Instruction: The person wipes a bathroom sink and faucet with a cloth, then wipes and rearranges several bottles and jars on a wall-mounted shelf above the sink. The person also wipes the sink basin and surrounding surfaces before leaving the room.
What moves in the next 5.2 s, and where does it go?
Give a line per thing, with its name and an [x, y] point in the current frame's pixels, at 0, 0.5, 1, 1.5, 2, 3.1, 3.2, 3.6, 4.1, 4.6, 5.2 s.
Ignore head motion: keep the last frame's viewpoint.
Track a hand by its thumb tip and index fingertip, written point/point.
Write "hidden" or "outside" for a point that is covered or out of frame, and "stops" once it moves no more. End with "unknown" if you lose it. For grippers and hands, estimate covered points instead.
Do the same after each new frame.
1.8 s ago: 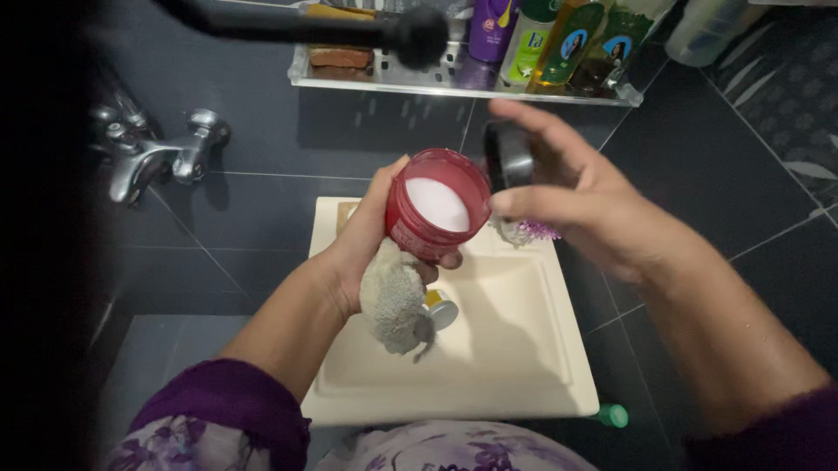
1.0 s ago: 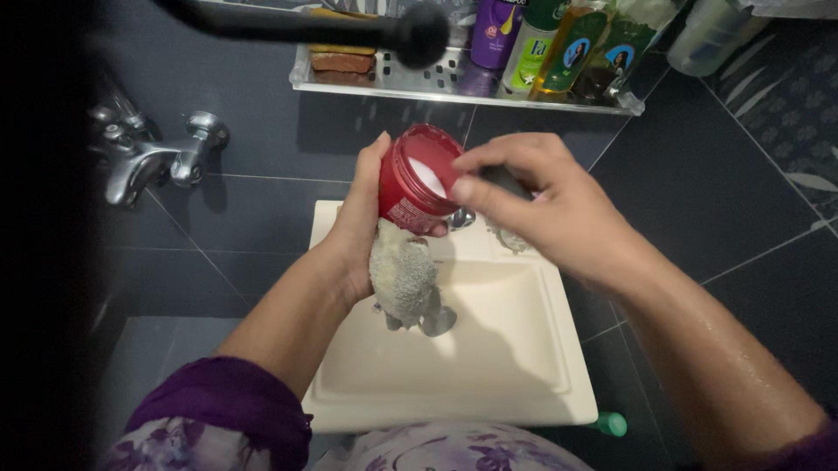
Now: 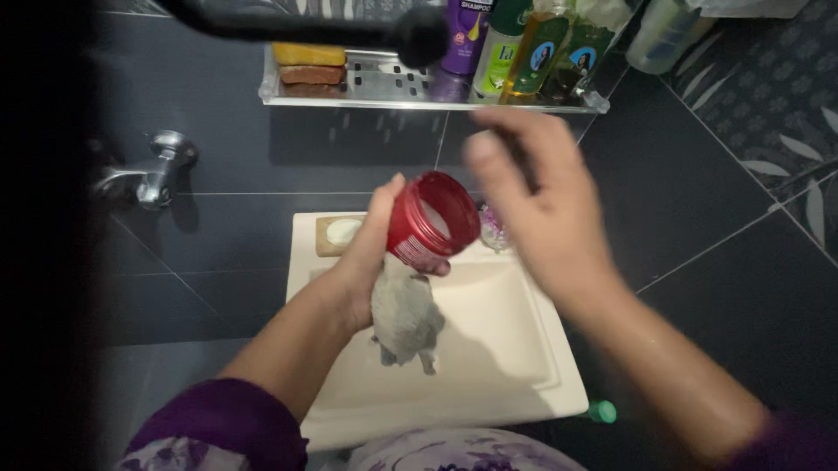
red TRESemme jar: [432, 220] [401, 230] [412, 227] [388, 270] [377, 297] [394, 270] [392, 271] [411, 262] [396, 221] [363, 190] [394, 195]
black jar lid: [513, 157] [432, 197] [428, 174] [419, 260] [415, 290] [412, 234] [405, 229] [393, 225] [373, 196] [361, 149] [391, 156]
gray cleaning cloth: [405, 313] [398, 312] [415, 302] [370, 349] [368, 384] [372, 332] [371, 330] [369, 338] [387, 324] [387, 277] [372, 197]
left hand: [395, 172]/[449, 222] [396, 162]/[442, 213] [388, 172]/[436, 214] [377, 217]/[415, 272] [376, 247]/[419, 300] [382, 209]/[411, 252] [376, 209]/[410, 253] [352, 194]/[411, 230] [377, 197]/[418, 234] [301, 173]/[376, 189] [348, 187]/[393, 200]
right hand: [484, 159]/[486, 125] [390, 207]/[399, 148] [406, 170]/[439, 154] [416, 285]/[402, 213] [388, 337]/[396, 240] [399, 297]/[426, 180] [398, 293]/[430, 177] [423, 301]/[405, 219] [384, 270]/[415, 190] [390, 293]/[394, 251] [379, 235]/[388, 178]

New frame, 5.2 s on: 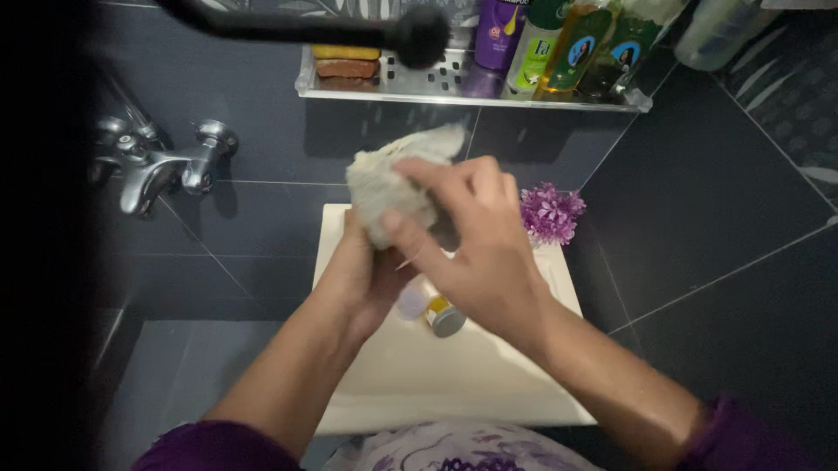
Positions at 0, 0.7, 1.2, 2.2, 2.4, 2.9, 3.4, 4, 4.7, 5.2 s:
red TRESemme jar: [417, 189] [452, 196] [470, 185] [444, 64] [447, 62] [444, 65] [443, 66] [451, 68] stops
black jar lid: [416, 150] [450, 159] [490, 145] [451, 23] stops
gray cleaning cloth: [393, 190] [472, 235] [478, 268] [521, 209] [514, 213] [508, 216] [503, 227] [457, 276] [381, 321] [379, 322]
left hand: [372, 179]/[416, 194] [443, 201]/[418, 185] [495, 225]/[453, 137] [466, 81]/[410, 25] [460, 79]/[406, 13] [451, 70]/[406, 18] [452, 85]/[401, 15] [471, 215]/[461, 202] [390, 264]/[377, 276] [386, 285]/[393, 282]
right hand: [399, 227]/[410, 171] [529, 150]/[478, 166] [516, 184]/[461, 195] [541, 165]/[508, 175] [536, 170]/[498, 180] [526, 171]/[487, 184] [523, 182]/[489, 193] [475, 219]/[442, 237] [429, 330]/[441, 308] [440, 333]/[443, 298]

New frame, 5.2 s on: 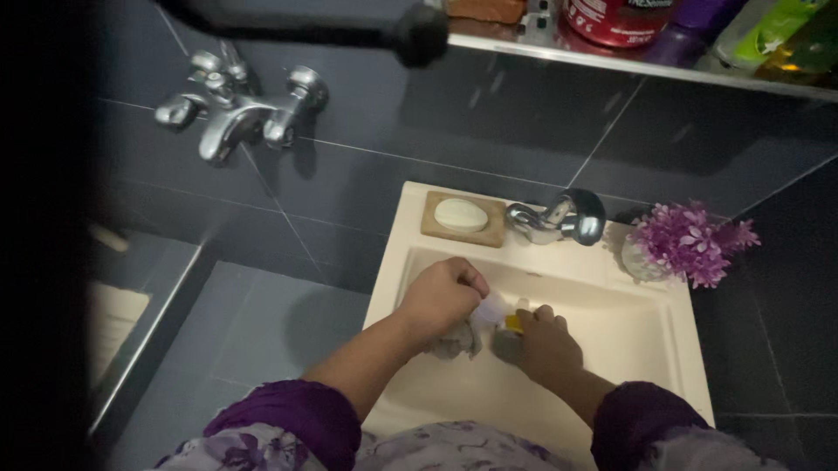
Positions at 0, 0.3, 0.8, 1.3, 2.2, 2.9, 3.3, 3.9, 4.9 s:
gray cleaning cloth: [453, 340] [463, 370] [423, 375] [417, 379] [515, 258] [583, 92] [594, 77] [581, 90] [572, 250]
amber jar with gray lid: [511, 336] [502, 348] [445, 306] [441, 291] [569, 75] outside outside outside hidden
lilac wax jar: [488, 311] [488, 311] [494, 310] [491, 316] [700, 151] [747, 172] [766, 170] [769, 130] outside
left hand: [470, 297]/[478, 294] [488, 326]/[469, 283] [462, 342]/[426, 281] [463, 325]/[422, 266] [633, 68]/[551, 81] outside outside outside [808, 24]/outside
right hand: [513, 356]/[523, 315] [504, 341]/[510, 351] [481, 319]/[494, 296] [499, 291]/[487, 303] [783, 136]/[729, 63] [809, 149]/[761, 87] [820, 147]/[771, 93] [800, 124]/[778, 48] outside

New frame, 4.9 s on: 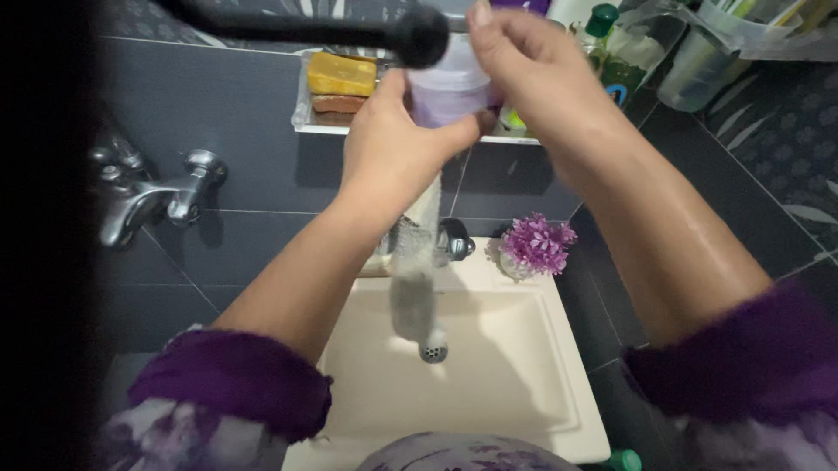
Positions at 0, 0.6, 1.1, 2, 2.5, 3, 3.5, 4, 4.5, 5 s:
gray cleaning cloth: [415, 262] [397, 273] [394, 264] [410, 255] [419, 267] [411, 271] [414, 268] [415, 271] [403, 269] [385, 215]
amber jar with gray lid: hidden [441, 28] [429, 21] [443, 20] [444, 22] [439, 33] [441, 32] [446, 30] [464, 26] [464, 26]
lilac wax jar: [448, 84] [457, 123] [463, 120] [467, 110] [468, 113] [471, 113] [469, 114] [470, 115] [461, 119] [402, 57]
left hand: [486, 127]/[438, 86] [467, 168]/[440, 95] [470, 163]/[438, 99] [485, 148]/[443, 94] [483, 149]/[442, 97] [485, 149]/[443, 101] [483, 150]/[441, 102] [483, 152]/[440, 102] [474, 156]/[440, 100] [431, 86]/[402, 60]
right hand: [478, 32]/[462, 35] [472, 33]/outside [428, 30]/outside [466, 31]/outside [442, 6]/outside [477, 31]/outside [472, 20]/outside [466, 26]/[474, 1] outside [466, 109]/[468, 85]

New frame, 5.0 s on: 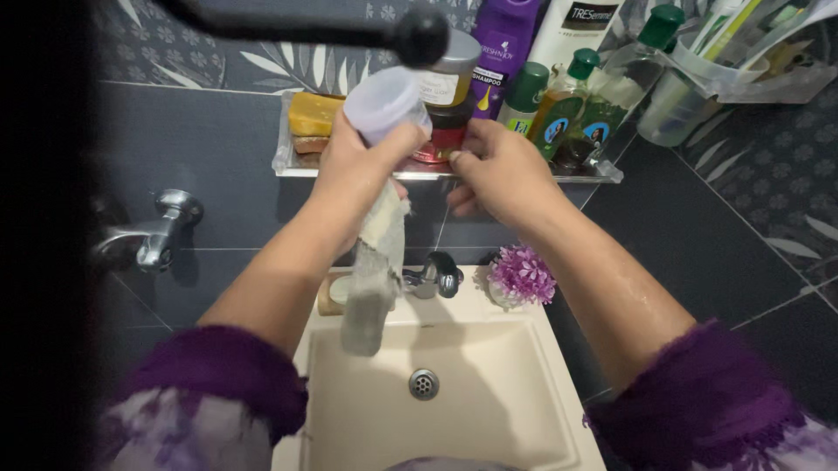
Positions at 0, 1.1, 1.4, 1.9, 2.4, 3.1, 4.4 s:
gray cleaning cloth: [373, 268] [382, 245] [389, 260] [379, 270] [400, 269] [388, 192] [378, 178]
lilac wax jar: [388, 107] [391, 82] [406, 87] [403, 58] [457, 34] outside outside
left hand: [420, 139]/[387, 107] [433, 99]/[381, 67] [442, 106]/[391, 76] [452, 90]/[390, 52] [466, 77]/[424, 29] [475, 2]/outside [433, 20]/outside
right hand: [454, 156]/[454, 130] [460, 132]/[462, 107] [458, 133]/[452, 113] [489, 74]/[486, 56] [450, 60]/[473, 1] outside [495, 15]/outside

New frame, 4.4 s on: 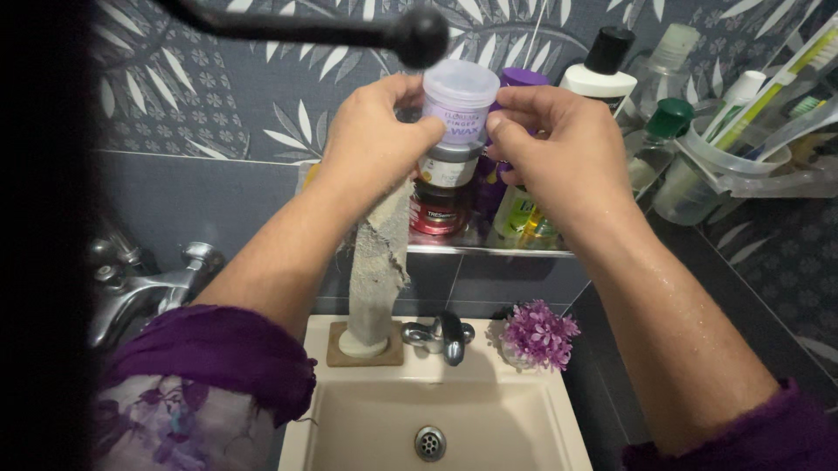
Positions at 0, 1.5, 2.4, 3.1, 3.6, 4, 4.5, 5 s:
black jar lid: [443, 191] [436, 192] [434, 193] [424, 193] stops
gray cleaning cloth: [380, 262] [377, 354] [390, 359] [387, 368] [375, 360] [388, 354] [377, 358] [383, 354]
amber jar with gray lid: [448, 162] [441, 163] [441, 166] [428, 165] stops
lilac wax jar: [458, 102] [453, 108] [456, 108] [442, 105] [436, 105] [437, 106] [437, 105] [441, 111]
purple shampoo bottle: [508, 131] [508, 131] [508, 131] [494, 149] [496, 138] stops
left hand: [435, 121]/[426, 80] [437, 218]/[393, 185] [455, 231]/[391, 197] [440, 225]/[382, 193] [440, 222]/[379, 189] stops
right hand: [493, 122]/[495, 100] [467, 238]/[479, 198] [474, 236]/[466, 205] [523, 102]/[540, 75] [524, 111]/[508, 68] [537, 107]/[507, 69] [534, 97]/[536, 45] [476, 222]/[470, 198]

